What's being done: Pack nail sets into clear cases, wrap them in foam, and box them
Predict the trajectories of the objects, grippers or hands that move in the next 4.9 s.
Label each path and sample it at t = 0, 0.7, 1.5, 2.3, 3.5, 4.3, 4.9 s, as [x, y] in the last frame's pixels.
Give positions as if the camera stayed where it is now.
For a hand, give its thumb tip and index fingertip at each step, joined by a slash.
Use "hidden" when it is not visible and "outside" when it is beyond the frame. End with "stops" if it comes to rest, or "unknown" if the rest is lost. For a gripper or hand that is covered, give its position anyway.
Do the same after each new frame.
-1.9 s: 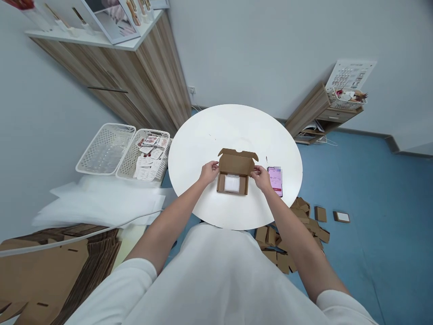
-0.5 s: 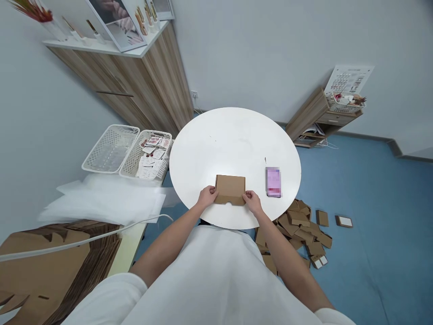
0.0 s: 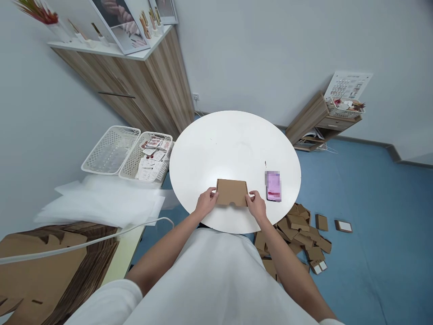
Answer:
left hand: [218, 194]/[218, 190] [223, 195]/[221, 190] [217, 196]/[220, 182] [214, 196]/[219, 186] [220, 190]/[218, 187] [218, 199]/[219, 188] [219, 201]/[219, 192]
right hand: [248, 196]/[249, 195] [251, 188]/[248, 194] [250, 191]/[247, 184] [250, 192]/[247, 186] [248, 194]/[246, 195] [246, 205]/[248, 193] [242, 204]/[244, 193]

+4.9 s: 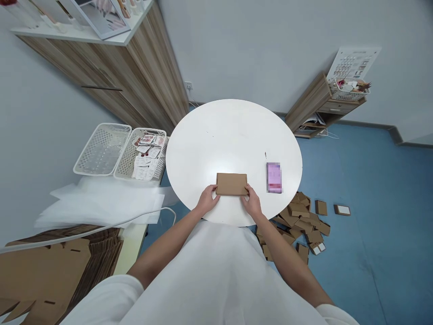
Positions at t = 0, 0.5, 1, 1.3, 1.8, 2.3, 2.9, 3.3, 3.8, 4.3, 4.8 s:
brown cardboard mailer box: [231, 184] [230, 184] [231, 187] [234, 190] [315, 220] [366, 230] hidden hidden hidden hidden hidden
left hand: [219, 195]/[219, 187] [218, 186]/[214, 182] [218, 190]/[219, 182] [223, 193]/[221, 184] [303, 219]/[302, 202] [348, 233]/[345, 214] [302, 213]/[300, 199] [213, 202]/[211, 194] [145, 204]/[144, 198] [133, 183]/[130, 177] [144, 174]/[144, 170]
right hand: [243, 197]/[244, 186] [246, 189]/[249, 186] [243, 195]/[246, 189] [248, 197]/[249, 193] [328, 237]/[329, 231] [364, 257]/[373, 254] [334, 230]/[332, 223] [242, 203]/[240, 199] [162, 195]/[160, 194] [153, 171]/[148, 170] [151, 166]/[150, 166]

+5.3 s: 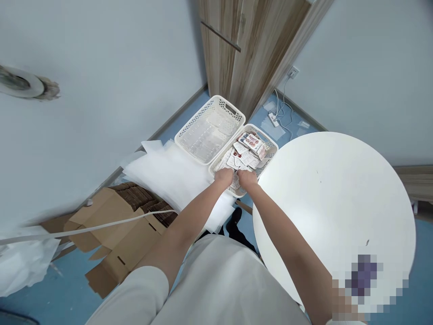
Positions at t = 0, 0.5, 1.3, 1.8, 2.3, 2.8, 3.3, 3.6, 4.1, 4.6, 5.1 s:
press-on nail set card: [236, 179] [236, 170] [253, 182] [305, 238] [332, 259] [320, 250] [315, 244] [308, 236] [289, 215] [278, 188] [275, 181]
left hand: [228, 180]/[231, 177] [230, 167]/[231, 163] [246, 183]/[245, 176] [296, 231]/[293, 216] [334, 267]/[326, 261] [319, 249]/[312, 242] [302, 250]/[312, 225] [294, 241]/[305, 219] [279, 219]/[286, 202] [267, 189]/[274, 179] [266, 181]/[271, 175]
right hand: [243, 179]/[239, 176] [243, 171]/[240, 165] [257, 189]/[261, 187] [317, 249]/[311, 243] [319, 268]/[311, 262] [331, 257]/[323, 244] [325, 254]/[323, 233] [316, 245]/[315, 226] [290, 226]/[297, 208] [277, 197]/[282, 184] [276, 189]/[280, 178]

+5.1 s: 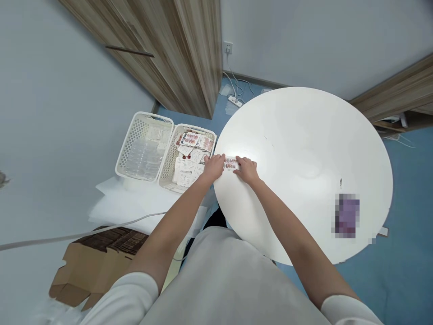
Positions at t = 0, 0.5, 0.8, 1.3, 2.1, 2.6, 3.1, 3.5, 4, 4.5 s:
left hand: [221, 168]/[225, 160] [221, 173]/[224, 164] [219, 174]/[224, 164] [219, 173]/[224, 163] [220, 195]/[222, 183] [217, 217]/[221, 211] [218, 261]/[220, 249] [199, 266]/[200, 255] [162, 231]/[160, 218] [150, 182]/[149, 174]
right hand: [235, 171]/[236, 159] [236, 171]/[237, 158] [236, 170]/[237, 159] [236, 170]/[237, 158] [243, 187]/[245, 173] [237, 215]/[233, 210] [232, 244]/[226, 237] [212, 245]/[210, 237] [169, 211]/[167, 204] [163, 171]/[160, 161]

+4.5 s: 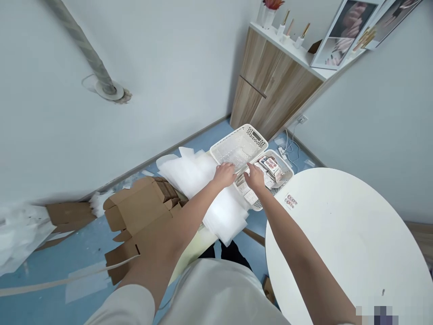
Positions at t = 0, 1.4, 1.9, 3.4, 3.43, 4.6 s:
clear plastic hinged case: hidden [232, 164] [243, 199] outside outside outside
left hand: [236, 175]/[236, 168] [230, 162]/[227, 154] [236, 200]/[236, 193] outside/[369, 307] outside/[369, 307] outside/[369, 307]
right hand: [245, 173]/[246, 165] [237, 160]/[235, 158] [254, 193]/[252, 190] outside outside outside

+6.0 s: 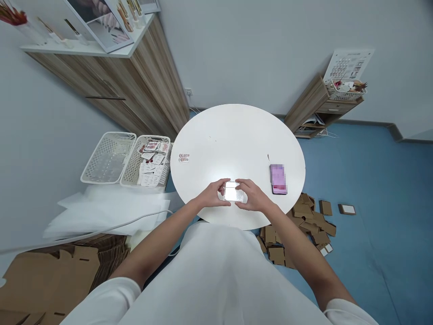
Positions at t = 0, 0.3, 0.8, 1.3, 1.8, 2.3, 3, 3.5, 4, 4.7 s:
clear plastic hinged case: [233, 191] [233, 189] [233, 186] [234, 186] [235, 183] [233, 187] [232, 187] [236, 186] stops
left hand: [230, 206]/[232, 180] [230, 201]/[231, 178] [232, 200]/[232, 177] [233, 199]/[232, 175] [228, 187]/[229, 176] [227, 190]/[226, 187] [226, 194]/[226, 191] [232, 191]/[230, 188] [232, 195]/[229, 190] [229, 199]/[229, 191]
right hand: [237, 204]/[234, 191] [237, 201]/[234, 178] [237, 198]/[234, 178] [234, 195]/[234, 178] [236, 193]/[235, 175] [245, 176]/[239, 174] [247, 189]/[245, 183] [244, 192]/[242, 188] [244, 193]/[243, 189] [245, 200]/[243, 193]

